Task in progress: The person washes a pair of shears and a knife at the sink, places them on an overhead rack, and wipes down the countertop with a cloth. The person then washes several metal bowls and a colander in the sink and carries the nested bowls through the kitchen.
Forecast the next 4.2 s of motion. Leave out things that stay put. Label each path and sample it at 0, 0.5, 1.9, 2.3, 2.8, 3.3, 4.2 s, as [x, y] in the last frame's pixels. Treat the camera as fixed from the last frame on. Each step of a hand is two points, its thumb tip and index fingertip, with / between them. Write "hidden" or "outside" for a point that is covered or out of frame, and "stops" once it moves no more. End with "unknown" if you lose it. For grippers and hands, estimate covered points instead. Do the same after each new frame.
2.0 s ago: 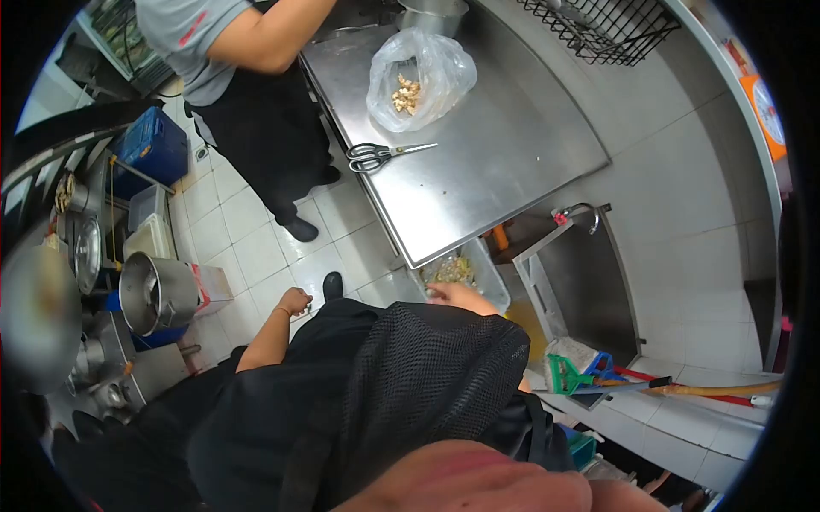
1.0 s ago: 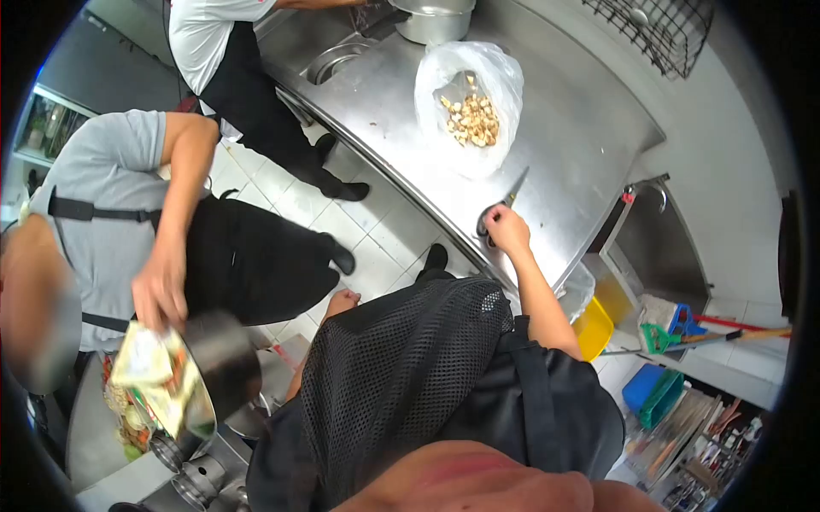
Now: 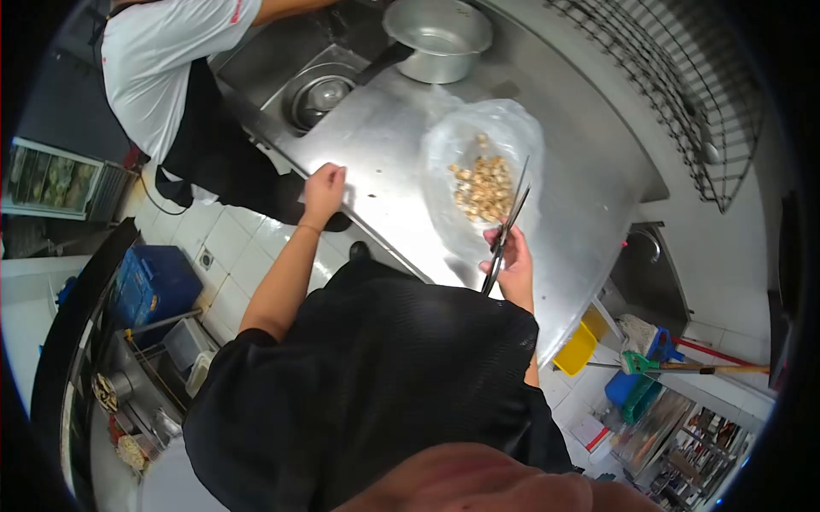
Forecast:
black-handled kitchen shears: [506, 228] [405, 208] [339, 102] [340, 23] [335, 7] [336, 9] [311, 20]
left hand: [341, 167]/[338, 172] [331, 161]/[327, 165] [391, 1]/[395, 2] outside outside outside [331, 1]/[338, 1]
right hand: [478, 254]/[501, 216] [395, 230]/[416, 216] [334, 123]/[349, 112] [328, 41]/[351, 27] [322, 22]/outside [322, 22]/outside [308, 32]/[318, 29]

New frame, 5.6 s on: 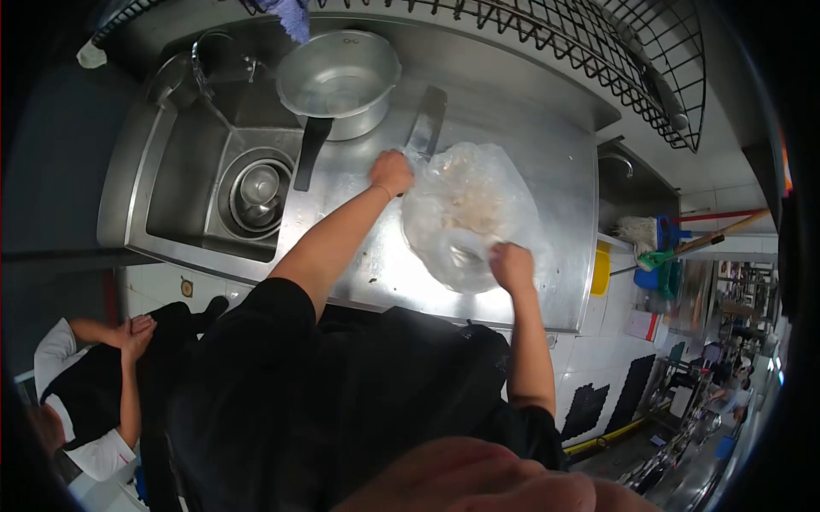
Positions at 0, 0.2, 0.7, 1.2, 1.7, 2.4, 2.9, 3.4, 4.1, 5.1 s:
broad-bladed knife: [424, 132] [420, 133] [176, 122] [151, 140] [170, 163] [183, 162] [196, 164] [189, 162] [189, 160] [179, 120]
left hand: [402, 162]/[393, 153] [407, 172]/[394, 161] [277, 171]/[276, 173] [249, 175]/[248, 179] [267, 181]/[269, 170] [273, 187]/[276, 177] [275, 189]/[277, 177] [271, 182]/[271, 168] [268, 183]/[266, 168] [233, 117]/[228, 108]
right hand: [495, 258]/[491, 248] [512, 271]/[516, 253] [279, 208]/[295, 178] [246, 203]/[260, 183] [250, 205]/[254, 202] [255, 207]/[257, 208] [257, 215]/[265, 210] [253, 215]/[262, 209] [252, 215]/[262, 206] [231, 165]/[236, 150]

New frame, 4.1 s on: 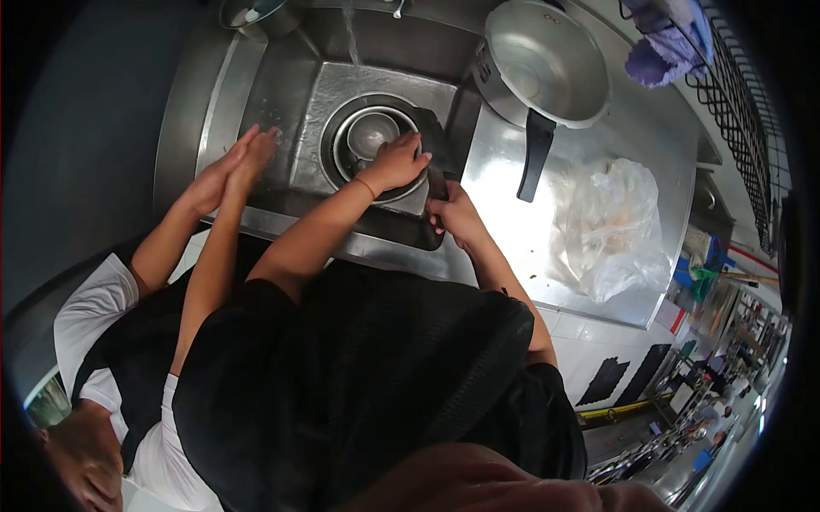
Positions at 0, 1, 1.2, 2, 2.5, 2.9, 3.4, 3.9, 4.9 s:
broad-bladed knife: [436, 156] [372, 81] [376, 78] [388, 92] [379, 95] [367, 85] [389, 167] [439, 204] [499, 240]
small yellow packet: hidden hidden hidden hidden hidden [356, 104] [356, 104] [425, 124] [458, 267]
left hand: [426, 152]/[414, 130] [360, 55]/[345, 41] [343, 53]/[318, 43] [367, 58]/[371, 64] [374, 42]/[346, 32] [346, 42]/[327, 37] [348, 117]/[347, 122] [406, 129]/[414, 122] [354, 145]/[346, 134]
right hand: [426, 201]/[430, 186] [385, 126]/[383, 104] [391, 131]/[390, 107] [401, 135]/[399, 123] [382, 121]/[367, 108] [388, 132]/[373, 118] [388, 204]/[387, 193] [422, 224]/[422, 216] [505, 284]/[501, 272]

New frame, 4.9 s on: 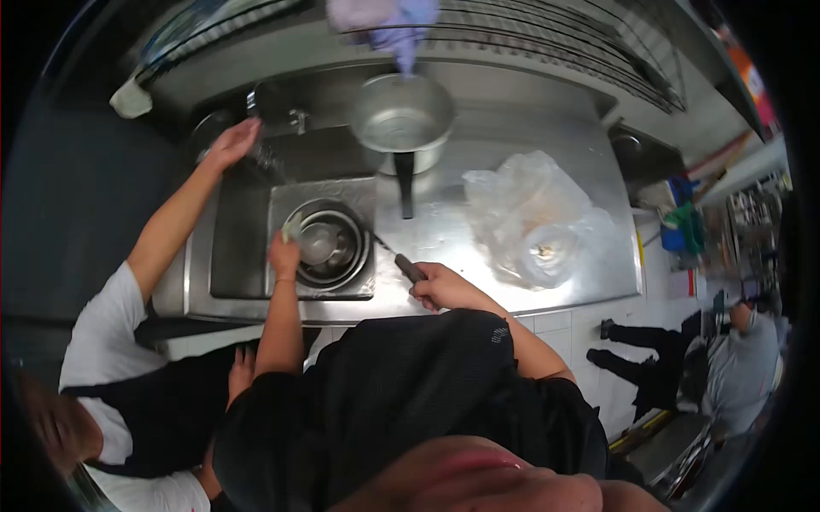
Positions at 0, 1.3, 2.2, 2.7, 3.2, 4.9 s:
broad-bladed knife: [391, 252] [639, 54] [670, 79] [670, 79] hidden hidden
small yellow packet: [292, 228] [373, 198] hidden hidden hidden hidden
left hand: [291, 234]/[285, 228] [271, 209]/[263, 199] unknown
right hand: [411, 286]/[408, 280] [666, 76]/[670, 79] [628, 75]/[633, 81] unknown

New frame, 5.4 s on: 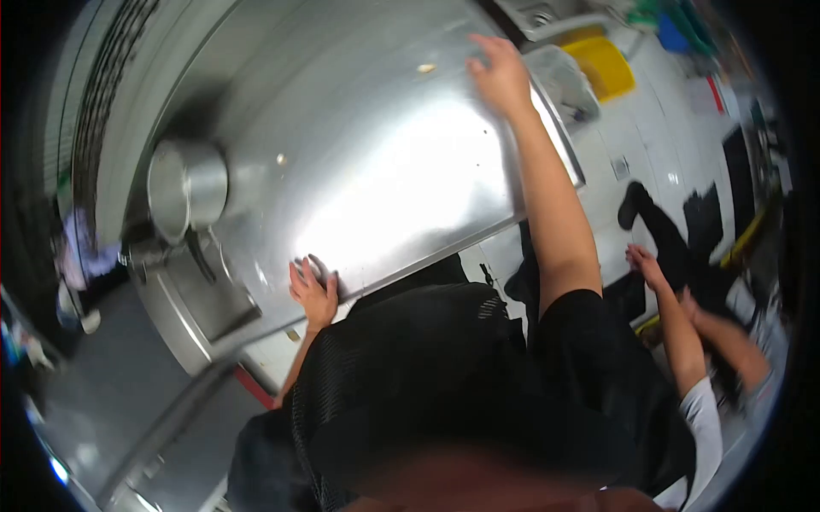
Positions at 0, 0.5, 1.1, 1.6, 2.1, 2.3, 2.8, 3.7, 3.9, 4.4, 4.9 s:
light purple cloth: [70, 266] [70, 266] [70, 266] [70, 266] [70, 266] [73, 267] [68, 287] [397, 189] [395, 185] [519, 246] [520, 293]
left hand: [329, 273]/[302, 258] [323, 281]/[310, 272] [291, 268]/[290, 267] [264, 275]/[264, 275] [175, 294]/[180, 293] [180, 294]/[187, 293] [179, 318]/[180, 306] [257, 184]/[273, 166] [368, 173]/[384, 153] [299, 185]/[329, 121] [484, 223]/[441, 219]
right hand: [480, 60]/[483, 38] [271, 160]/[269, 159] [557, 46]/[566, 41] [355, 203]/[369, 173] [144, 323]/[139, 320] [76, 310]/[72, 303] [50, 355]/[44, 344] [571, 361]/[559, 360] [515, 305]/[530, 272] [566, 287]/[572, 258] [622, 376]/[631, 378]

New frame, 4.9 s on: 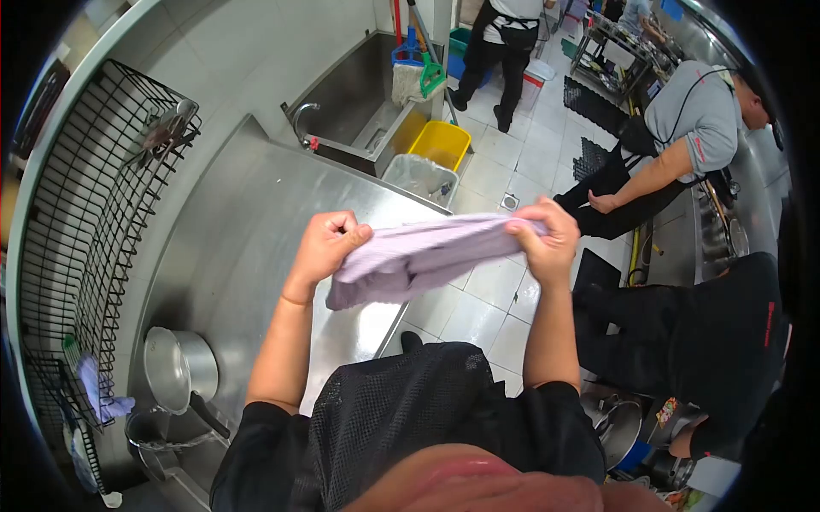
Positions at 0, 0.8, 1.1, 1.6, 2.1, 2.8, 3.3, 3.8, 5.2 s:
light purple cloth: [423, 256] [467, 291] [468, 259] [377, 221] [339, 192] [297, 304] [292, 394] [259, 462] [301, 402]
left hand: [366, 225]/[349, 242] [455, 231]/[432, 206] [440, 227]/[422, 201] [350, 181]/[327, 162] [294, 157]/[276, 147] [222, 294]/[201, 302] [266, 411]/[246, 400] [222, 461]/[218, 458] [293, 449]/[293, 439]
right hand: [506, 220]/[516, 216] [557, 303]/[557, 299] [557, 288]/[557, 289] [451, 264]/[457, 252] [382, 213]/[374, 196] [345, 331]/[334, 317] [324, 436]/[309, 428] [266, 455]/[249, 456] [288, 400]/[291, 367]

